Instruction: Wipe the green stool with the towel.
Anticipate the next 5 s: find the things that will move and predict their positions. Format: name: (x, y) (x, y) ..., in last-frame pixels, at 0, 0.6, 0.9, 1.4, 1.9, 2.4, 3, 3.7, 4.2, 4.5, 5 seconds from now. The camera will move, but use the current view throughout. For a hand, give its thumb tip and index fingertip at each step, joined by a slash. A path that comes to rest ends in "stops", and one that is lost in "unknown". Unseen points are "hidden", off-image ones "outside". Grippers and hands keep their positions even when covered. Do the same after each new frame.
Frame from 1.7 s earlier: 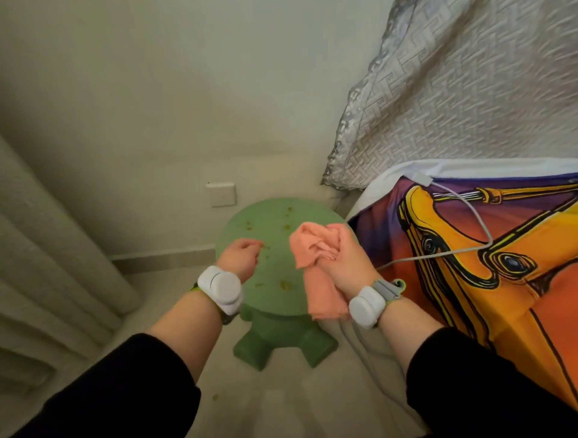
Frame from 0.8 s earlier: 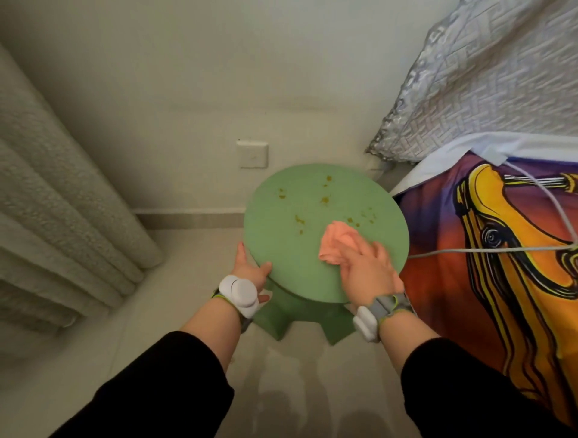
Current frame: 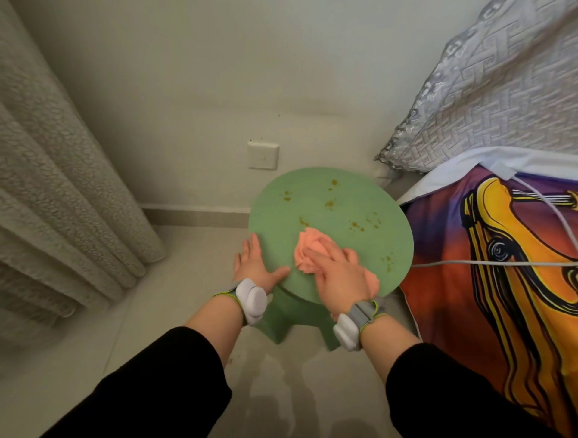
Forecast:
pink towel: (320, 253) (324, 224) (284, 237) (336, 219) (293, 213) (284, 203) (297, 207) (349, 207) (332, 186) (371, 186) (393, 203)
left hand: (286, 268)/(251, 233) (296, 284)/(255, 231) (290, 283)/(254, 232) (307, 272)/(266, 214) (304, 272)/(269, 217) (305, 273)/(271, 214) (305, 274)/(271, 216) (331, 268)/(306, 209) stops
right hand: (317, 268)/(303, 247) (325, 238)/(313, 218) (284, 253)/(262, 235) (336, 238)/(326, 210) (300, 221)/(282, 205) (292, 213)/(274, 195) (312, 218)/(290, 198) (349, 228)/(343, 199) (344, 200)/(327, 177) (377, 205)/(366, 183) (398, 225)/(387, 196)

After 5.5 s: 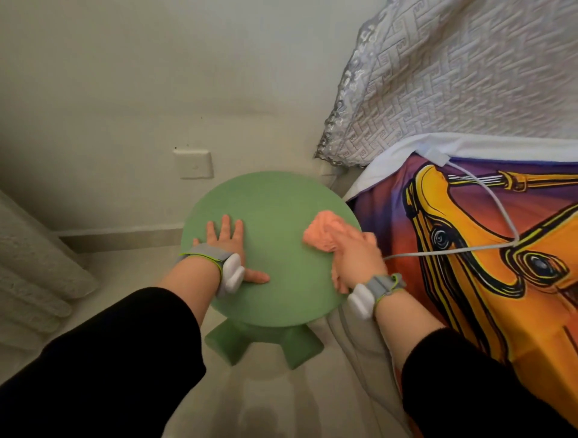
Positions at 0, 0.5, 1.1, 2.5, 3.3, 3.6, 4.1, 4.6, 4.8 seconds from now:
pink towel: (330, 234) (288, 281) (255, 260) (280, 226) (209, 218) (242, 243) (229, 282) (332, 235) (325, 244)
left hand: (266, 281)/(238, 219) (261, 274)/(237, 219) (206, 265)/(207, 272) (215, 274)/(209, 265) (230, 279)/(200, 255) (228, 277)/(203, 254) (194, 249)/(218, 259) (230, 266)/(199, 254) (231, 266)/(199, 251)
right hand: (342, 255)/(323, 225) (292, 309)/(277, 270) (258, 285)/(246, 248) (290, 223)/(279, 209) (225, 238)/(195, 216) (258, 241)/(237, 240) (249, 280)/(224, 289) (329, 223)/(322, 232) (319, 275)/(315, 240)

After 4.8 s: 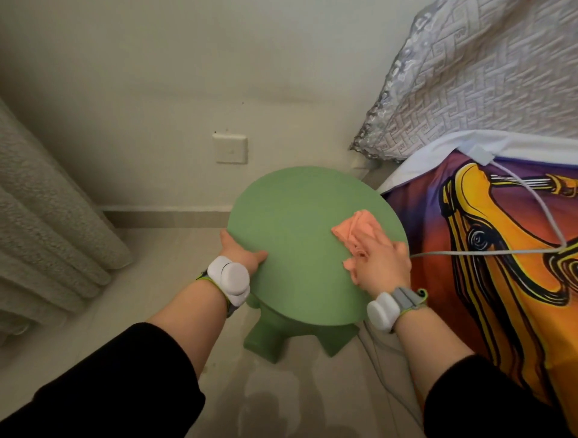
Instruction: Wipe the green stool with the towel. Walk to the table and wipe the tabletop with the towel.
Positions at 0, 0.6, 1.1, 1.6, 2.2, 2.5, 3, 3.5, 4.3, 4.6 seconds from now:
pink towel: (359, 237) (357, 245) (295, 250) (323, 287) outside hidden hidden hidden hidden hidden
left hand: (267, 250)/(236, 233) (268, 247)/(240, 221) (266, 246)/(236, 223) (248, 245)/(214, 219) outside unknown
right hand: (351, 266)/(349, 232) (367, 271)/(355, 233) (301, 273)/(280, 245) (343, 283)/(319, 281) outside unknown

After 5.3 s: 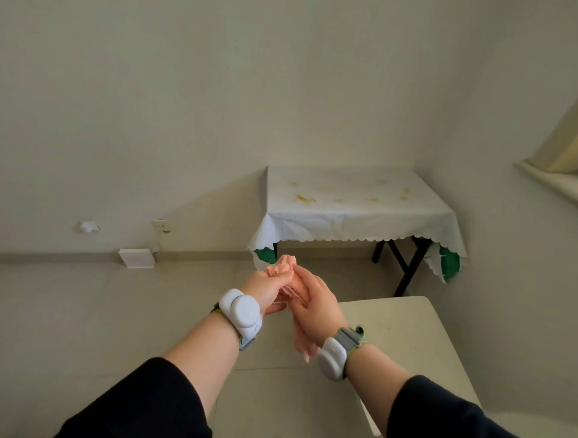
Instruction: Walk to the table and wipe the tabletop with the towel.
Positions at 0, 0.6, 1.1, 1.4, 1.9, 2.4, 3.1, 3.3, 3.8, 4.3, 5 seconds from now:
pink towel: (293, 289) (287, 227) (298, 202) (290, 195) (286, 211) (301, 203) (297, 197) (280, 198) (283, 193) (313, 189) (289, 189)
left hand: (293, 275)/(293, 276) (283, 205)/(286, 217) (268, 200)/(270, 203) (266, 199)/(265, 199) (272, 203)/(268, 198) (270, 206)/(267, 199) (271, 205)/(267, 194) (273, 201)/(266, 194) (272, 203)/(266, 198) (271, 203)/(267, 197) (265, 191)/(266, 201)
right hand: (292, 301)/(289, 264) (286, 228)/(283, 211) (303, 201)/(300, 193) (295, 197)/(293, 186) (285, 217)/(279, 206) (296, 207)/(298, 197) (289, 199)/(294, 191) (274, 201)/(272, 194) (278, 196)/(278, 186) (309, 190)/(312, 185) (286, 193)/(281, 186)

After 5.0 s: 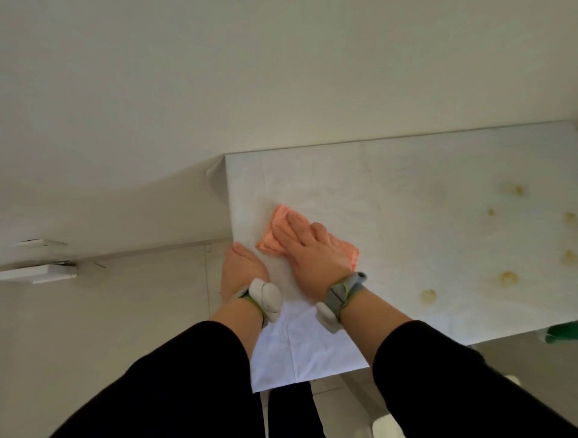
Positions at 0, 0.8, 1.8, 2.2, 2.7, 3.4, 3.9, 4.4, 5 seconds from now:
pink towel: (296, 238) (388, 199) (409, 273) (407, 289) (406, 284) (412, 261) (458, 261) (463, 261) (471, 193)
left hand: (232, 241)/(238, 252) (232, 241)/(240, 255) (296, 247)/(290, 210) (373, 312)/(348, 227) (374, 315)/(347, 227) (374, 316)/(350, 229) (374, 313)/(348, 229) (421, 268)/(413, 193) (411, 267)/(406, 195)
right hand: (289, 250)/(273, 224) (381, 215)/(385, 180) (398, 279)/(400, 247) (405, 296)/(397, 267) (394, 300)/(390, 264) (400, 278)/(398, 242) (435, 286)/(453, 239) (438, 272)/(455, 238) (457, 201)/(467, 173)

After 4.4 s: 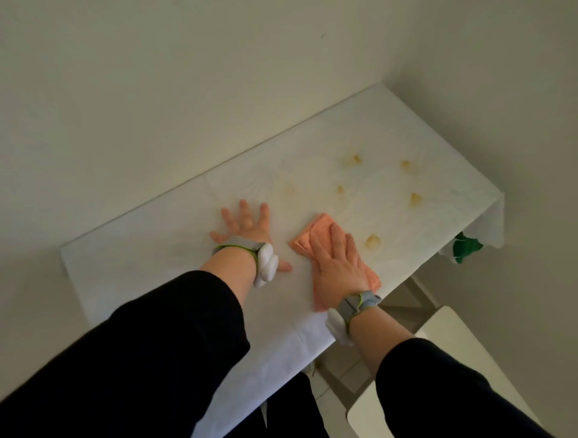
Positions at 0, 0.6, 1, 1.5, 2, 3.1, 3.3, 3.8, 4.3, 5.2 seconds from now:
pink towel: (327, 247) (316, 182) (294, 194) (277, 182) (283, 196) (329, 254) (380, 225) (380, 227) (410, 202) (368, 208)
left hand: (293, 273)/(263, 205) (287, 274)/(260, 208) (286, 273)/(260, 208) (286, 272)/(261, 207) (288, 271)/(262, 209) (289, 273)/(260, 204) (289, 271)/(259, 204) (350, 265)/(323, 204) stops
right hand: (312, 267)/(312, 230) (308, 193)/(305, 165) (292, 208)/(281, 182) (279, 203)/(263, 170) (279, 214)/(271, 188) (325, 268)/(319, 237) (373, 241)/(377, 210) (370, 237)/(373, 211) (403, 210)/(406, 186) (363, 221)/(353, 195)

